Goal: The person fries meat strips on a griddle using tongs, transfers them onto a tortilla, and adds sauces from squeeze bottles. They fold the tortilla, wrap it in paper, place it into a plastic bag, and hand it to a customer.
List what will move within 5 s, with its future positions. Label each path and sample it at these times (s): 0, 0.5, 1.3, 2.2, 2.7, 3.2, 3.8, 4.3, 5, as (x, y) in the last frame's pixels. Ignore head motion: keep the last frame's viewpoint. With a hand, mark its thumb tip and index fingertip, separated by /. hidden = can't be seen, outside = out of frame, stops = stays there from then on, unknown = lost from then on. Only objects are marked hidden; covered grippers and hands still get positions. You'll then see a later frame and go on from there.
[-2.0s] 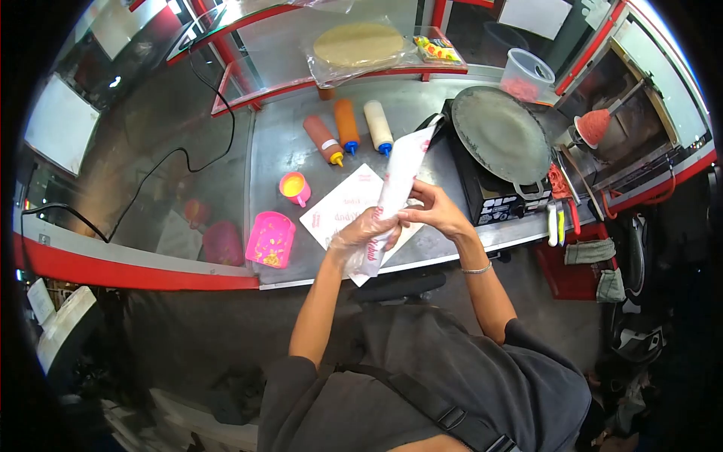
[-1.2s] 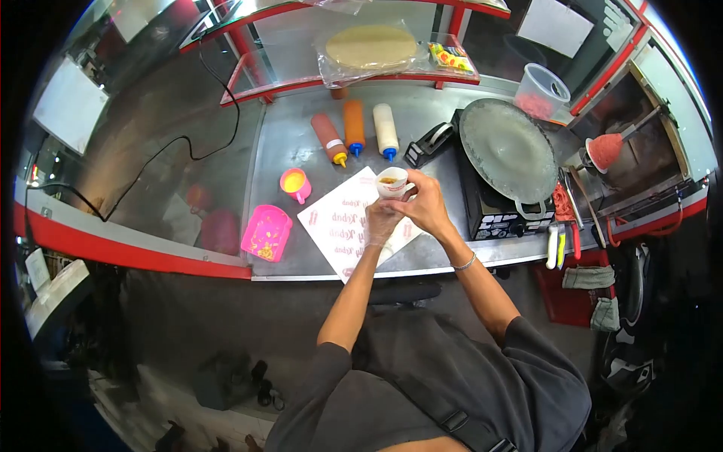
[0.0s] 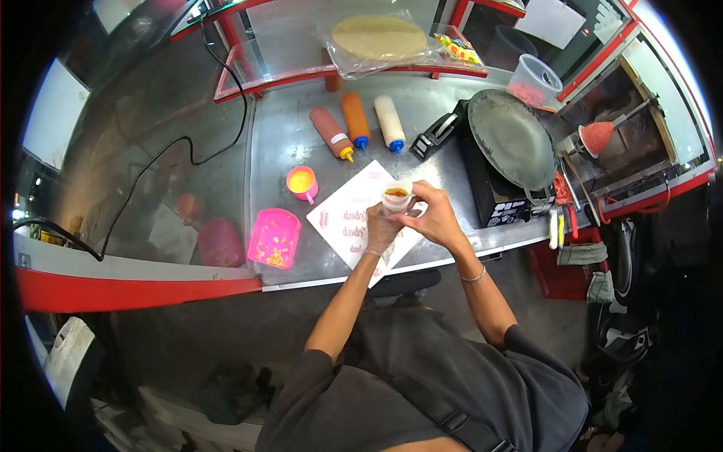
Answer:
paper-wrapped kebab roll: (394, 201) (394, 198) (401, 182) (380, 207) stops
left hand: (417, 216)/(408, 202) (403, 204)/(392, 181) (404, 174)/(399, 176) (389, 245)/(382, 246) (382, 243)/(376, 246) (396, 275)/(404, 241) (399, 276)/(404, 239) (399, 274)/(402, 239) (402, 265)/(404, 236)
right hand: (391, 218)/(395, 192) (400, 204)/(402, 182) (427, 175)/(422, 176) (405, 242)/(408, 241) (393, 230)/(395, 215) (398, 206)/(400, 197) (419, 144)/(419, 147) (392, 228)/(393, 223) (394, 187)/(395, 182)

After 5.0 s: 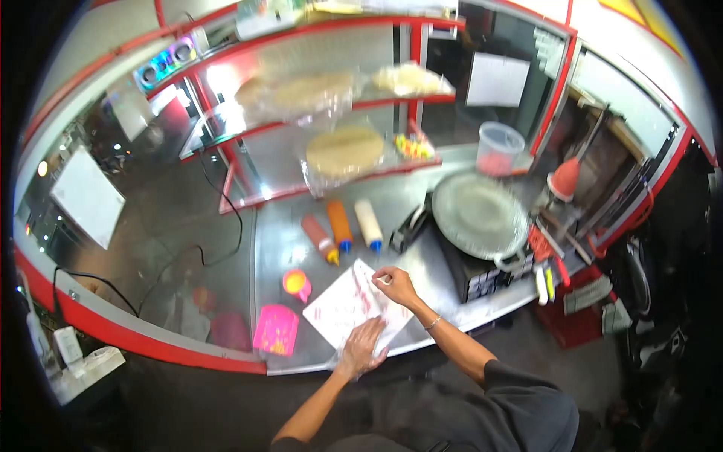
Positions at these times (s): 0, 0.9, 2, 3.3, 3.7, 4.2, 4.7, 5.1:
paper-wrapped kebab roll: (366, 298) (370, 295) (370, 295) (373, 294) (406, 294) (393, 306) (370, 291) (367, 286)
clear plastic bag: hidden (466, 18) (359, 299) (345, 290) (353, 284) (370, 298) (365, 292) (368, 282)
left hand: (386, 347)/(384, 322) (526, 31)/outside (356, 305)/(352, 299) (346, 304)/(327, 298) (342, 296)/(336, 294) (369, 325)/(350, 326) (381, 326)/(369, 323) (357, 321)/(343, 301)
right hand: (373, 281)/(374, 276) (473, 3)/outside (368, 302)/(370, 301) (366, 303)/(378, 285) (404, 294)/(408, 284) (391, 313)/(409, 294) (378, 301)/(399, 277) (356, 300)/(357, 301)

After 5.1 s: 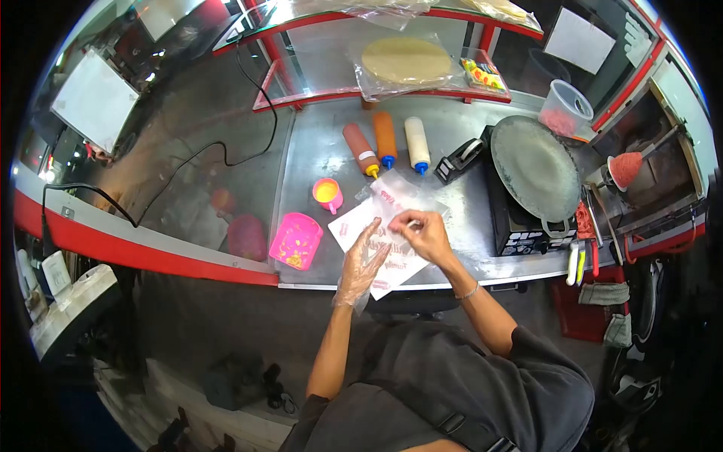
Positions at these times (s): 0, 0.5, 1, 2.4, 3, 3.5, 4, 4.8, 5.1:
paper-wrapped kebab roll: (398, 206) (398, 206) (398, 206) (398, 206) (398, 206) (398, 206) (407, 220) (541, 291) (550, 371)
clear plastic bag: (404, 203) (404, 203) (404, 203) (404, 203) (404, 203) (404, 203) (406, 220) (548, 298) (553, 375)
left hand: (387, 248)/(377, 222) (348, 243)/(352, 230) (304, 221)/(345, 207) (366, 228)/(399, 198) (321, 229)/(343, 192) (375, 259)/(370, 257) (417, 264)/(410, 257) (557, 322)/(560, 307) (524, 359)/(516, 370)
right hand: (392, 224)/(392, 225) (352, 212)/(357, 209) (345, 210)/(345, 212) (433, 195)/(434, 192) (355, 121)/(351, 122) (378, 98)/(382, 96) (441, 241)/(441, 241) (565, 323)/(573, 312) (552, 411)/(560, 407)

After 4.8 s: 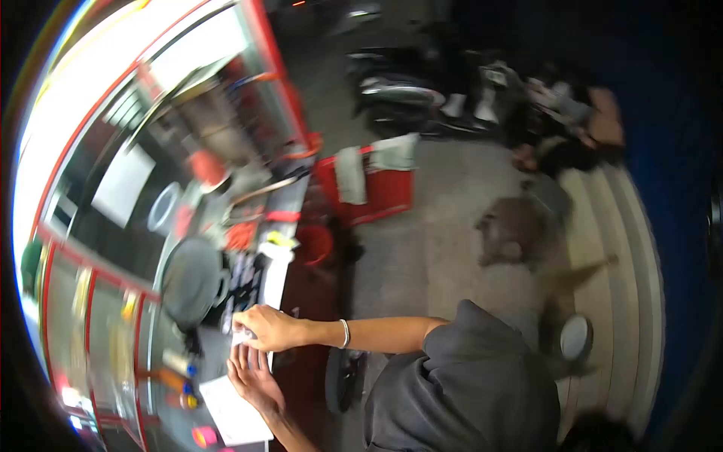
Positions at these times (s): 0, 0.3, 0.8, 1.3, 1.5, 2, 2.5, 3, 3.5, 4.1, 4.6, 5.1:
paper-wrapped kebab roll: (243, 337) (384, 284) (485, 317) (511, 246) (514, 222) (500, 177) (484, 166) (489, 167) (513, 146) (524, 156) (521, 170) (533, 157)
clear plastic bag: (243, 336) (387, 283) (489, 316) (516, 242) (518, 218) (503, 171) (487, 160) (492, 161) (515, 141) (527, 152) (525, 166) (536, 153)
left hand: (225, 362)/(235, 338) (361, 317)/(382, 318) (470, 309)/(478, 312) (496, 260)/(499, 257) (499, 229)/(503, 229) (492, 178)/(498, 182) (474, 170)/(478, 174) (480, 173)/(485, 178) (497, 150)/(502, 155) (507, 162)/(512, 165) (501, 174)/(505, 179) (521, 168)/(519, 167)
right hand: (244, 340)/(240, 325) (388, 321)/(385, 312) (522, 317)/(516, 307) (552, 214)/(551, 202) (548, 188)/(546, 177) (520, 140)/(518, 135) (504, 126)/(502, 123) (506, 127)/(505, 122) (533, 115)/(532, 112) (549, 127)/(549, 124) (551, 141)/(549, 138) (559, 133)/(557, 131)

